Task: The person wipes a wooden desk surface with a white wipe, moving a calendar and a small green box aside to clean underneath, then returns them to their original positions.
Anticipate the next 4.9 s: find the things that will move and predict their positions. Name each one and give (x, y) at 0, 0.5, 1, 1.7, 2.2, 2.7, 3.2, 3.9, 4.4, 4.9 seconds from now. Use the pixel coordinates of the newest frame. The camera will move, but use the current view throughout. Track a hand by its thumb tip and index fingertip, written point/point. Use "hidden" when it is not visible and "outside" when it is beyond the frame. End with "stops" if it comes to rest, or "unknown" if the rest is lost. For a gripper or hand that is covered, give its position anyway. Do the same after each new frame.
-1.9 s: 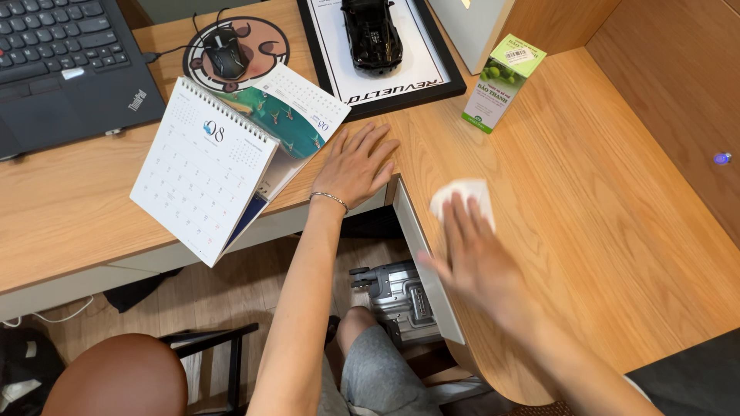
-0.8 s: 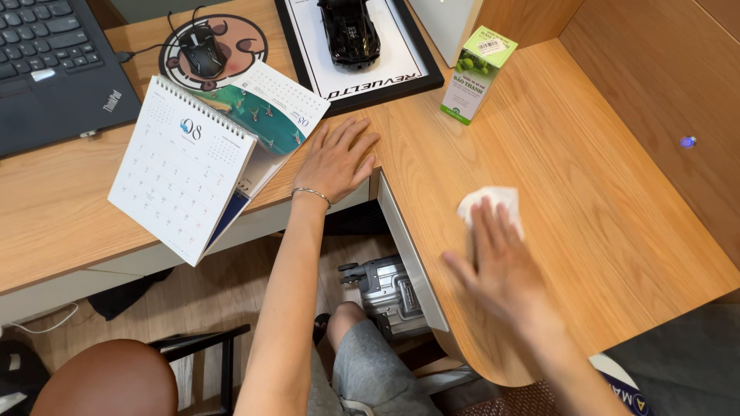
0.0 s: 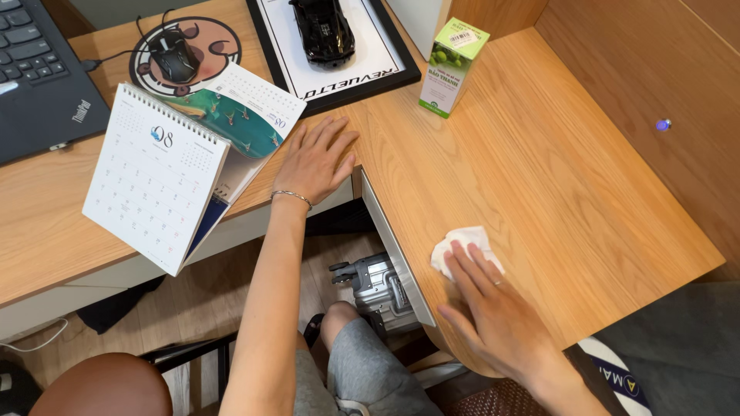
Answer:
white wipe: (465, 252) (518, 219) (604, 191) (594, 209) (522, 171) (499, 171) (452, 194) (439, 190) (569, 123) (561, 173)
right hand: (448, 300)/(455, 248) (511, 253)/(512, 224) (600, 202)/(591, 184) (585, 236)/(583, 214) (506, 200)/(507, 171) (502, 203)/(492, 176) (456, 220)/(446, 191) (453, 214)/(437, 193) (552, 143)/(559, 121) (551, 200)/(555, 171)

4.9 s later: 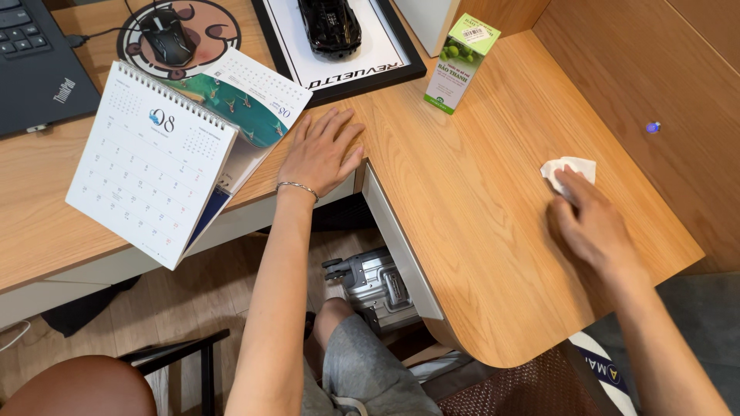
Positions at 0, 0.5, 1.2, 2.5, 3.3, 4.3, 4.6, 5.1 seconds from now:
white wipe: (569, 174) (515, 169) (480, 147) (491, 156) (491, 156) (472, 212) (483, 218) (483, 218)
small green and white box: (460, 65) (460, 65) (460, 65) (572, 27) (563, 25) stops
spiral-bound desk calendar: (173, 157) (173, 157) (173, 157) (173, 157) (173, 157) (173, 157) (173, 157) (196, 161)
left hand: (362, 151)/(359, 126) (363, 151)/(360, 127) (363, 154)/(361, 131) (366, 161)/(362, 133) (364, 163)/(359, 135) (362, 206)/(364, 180) (200, 270)/(164, 273) (141, 258)/(170, 238)
right hand: (559, 200)/(562, 172) (509, 195)/(508, 167) (486, 162)/(480, 138) (562, 41)/(609, 3) (557, 39)/(601, 0) (471, 228)/(467, 202) (369, 179)/(365, 156) (304, 122)/(316, 119)

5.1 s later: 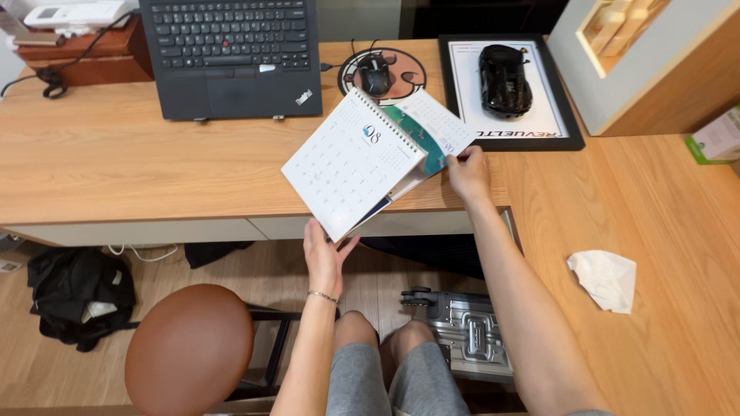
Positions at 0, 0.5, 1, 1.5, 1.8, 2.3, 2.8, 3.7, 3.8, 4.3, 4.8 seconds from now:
white wipe: (605, 278) (605, 278) (605, 278) (605, 278) (605, 278) (605, 278) (605, 278) (605, 278) (605, 278) (605, 278) (574, 291)
spiral-bound desk calendar: (370, 162) (368, 163) (371, 181) (379, 193) (390, 184) (538, 158) (660, 190) (661, 234) (659, 232) (672, 231) (676, 229)
left hand: (310, 220)/(327, 213) (313, 225)/(329, 219) (312, 244)/(326, 233) (316, 254)/(332, 246) (323, 250)/(338, 242) (449, 217)/(465, 211) (578, 210)/(591, 218) (590, 259)/(599, 270) (592, 259)/(600, 269) (598, 254)/(603, 259) (617, 235)/(609, 260)
right hand: (450, 155)/(459, 154) (450, 152)/(461, 148) (454, 172)/(462, 168) (460, 199)/(467, 193) (472, 196)/(483, 191) (632, 199)/(649, 196) outside outside outside outside (580, 306)/(589, 290)

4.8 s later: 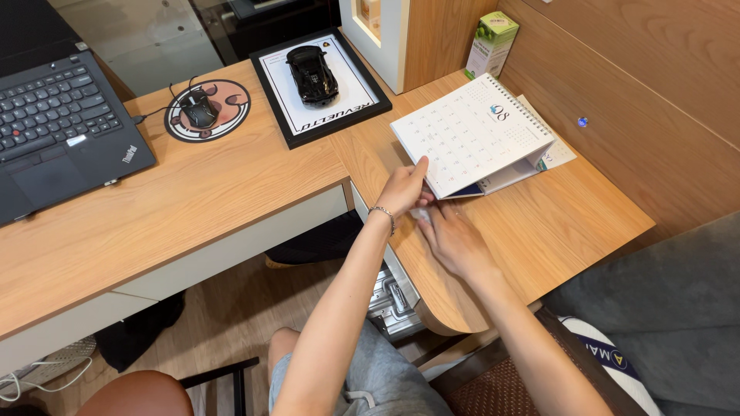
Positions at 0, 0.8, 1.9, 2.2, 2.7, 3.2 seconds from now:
white wipe: (423, 215) (423, 255) (411, 1) (338, 70) (321, 80) (337, 93)
spiral-bound desk calendar: (481, 139) (481, 149) (531, 70) stops
left hand: (425, 158)/(435, 180) (420, 174)/(420, 200) (319, 91)/(316, 72) (318, 113)/(313, 89) (281, 136)/(273, 109) (274, 137)/(270, 115)
right hand: (422, 222)/(429, 208) (425, 275)/(426, 250) (399, 9)/outside (342, 89)/(331, 64) (323, 86)/(316, 70) (337, 90)/(336, 81)

